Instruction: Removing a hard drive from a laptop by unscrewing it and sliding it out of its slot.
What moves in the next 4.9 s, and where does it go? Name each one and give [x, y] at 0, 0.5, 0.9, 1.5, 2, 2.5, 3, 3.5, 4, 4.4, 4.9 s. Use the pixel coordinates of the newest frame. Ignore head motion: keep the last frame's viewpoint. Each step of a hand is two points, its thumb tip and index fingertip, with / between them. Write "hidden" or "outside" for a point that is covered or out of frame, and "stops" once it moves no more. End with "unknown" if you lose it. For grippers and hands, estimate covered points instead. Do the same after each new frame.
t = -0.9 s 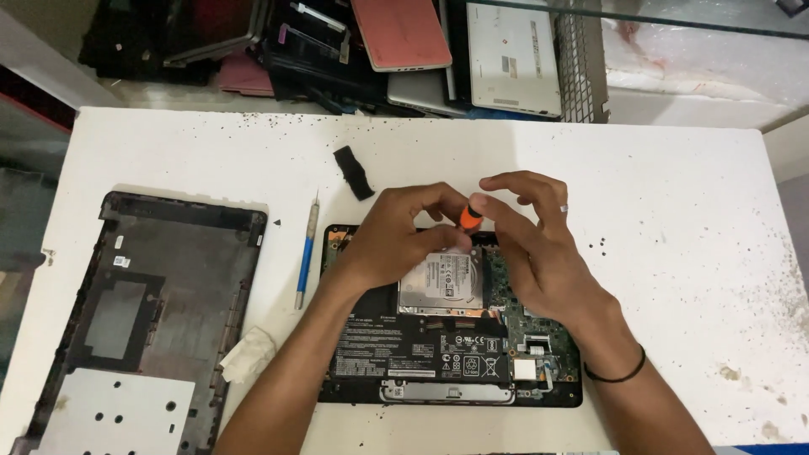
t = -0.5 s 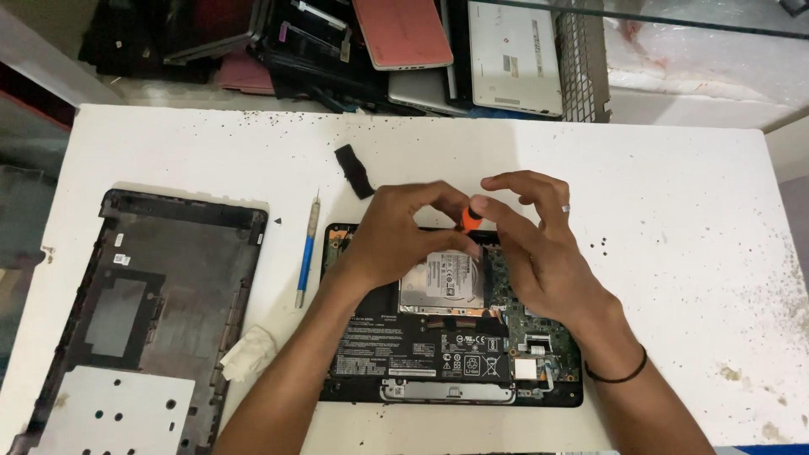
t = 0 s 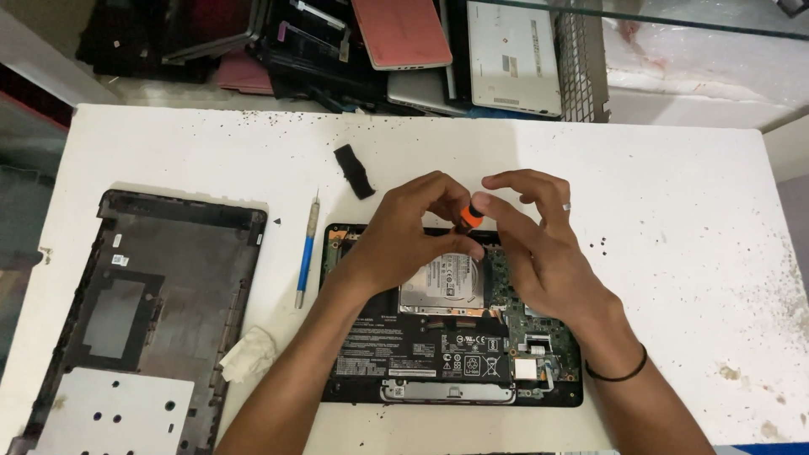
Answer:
orange and black screwdriver: [471, 216] [473, 215] [474, 215] [473, 218] [485, 214] [542, 166] [538, 169] [745, 148] [758, 151] [764, 152] [754, 149]
left hand: [488, 249]/[468, 218] [475, 238]/[488, 189] [478, 233]/[490, 192] [484, 249]/[452, 221] [450, 185]/[454, 183] [457, 233]/[464, 207] [469, 224]/[470, 217] [448, 219]/[477, 234] [566, 213]/[571, 233] [542, 208]/[567, 221] [486, 302]/[496, 267]
right hand: [518, 225]/[478, 202] [519, 223]/[482, 198] [521, 224]/[481, 199] [519, 223]/[478, 203] [476, 233]/[500, 180] [548, 174]/[603, 123] [545, 173]/[601, 127] [746, 150]/[805, 151] [778, 155]/[794, 166] [783, 156]/[792, 165] [768, 153]/[787, 164]

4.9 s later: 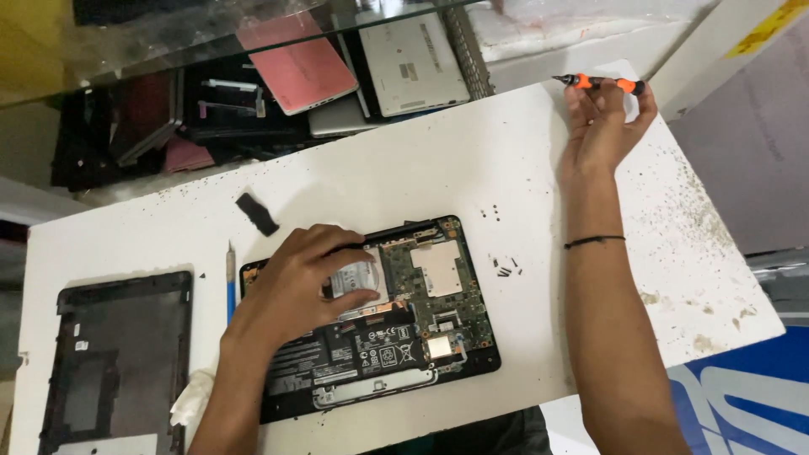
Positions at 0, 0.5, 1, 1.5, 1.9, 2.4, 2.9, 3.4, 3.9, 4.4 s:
orange and black screwdriver: [600, 82] [592, 84] [590, 82] [589, 82] [590, 82] [532, 86] [386, 196] [384, 203] [378, 210] [378, 210]
left hand: [374, 295]/[375, 262] [362, 311]/[352, 238] [365, 320]/[346, 260] [366, 321]/[338, 270] [365, 320]/[338, 267] [364, 322]/[339, 267] [357, 322]/[342, 262] [353, 324]/[342, 262] [353, 326]/[340, 265] [353, 329]/[334, 261]
right hand: [608, 83]/[639, 85] [594, 82]/[633, 80] [594, 83]/[631, 79] [592, 83]/[629, 78] [593, 82]/[628, 78] [535, 79]/[549, 64] [390, 203]/[382, 195] [384, 208]/[377, 195] [375, 278]/[365, 243] [363, 324]/[358, 251]

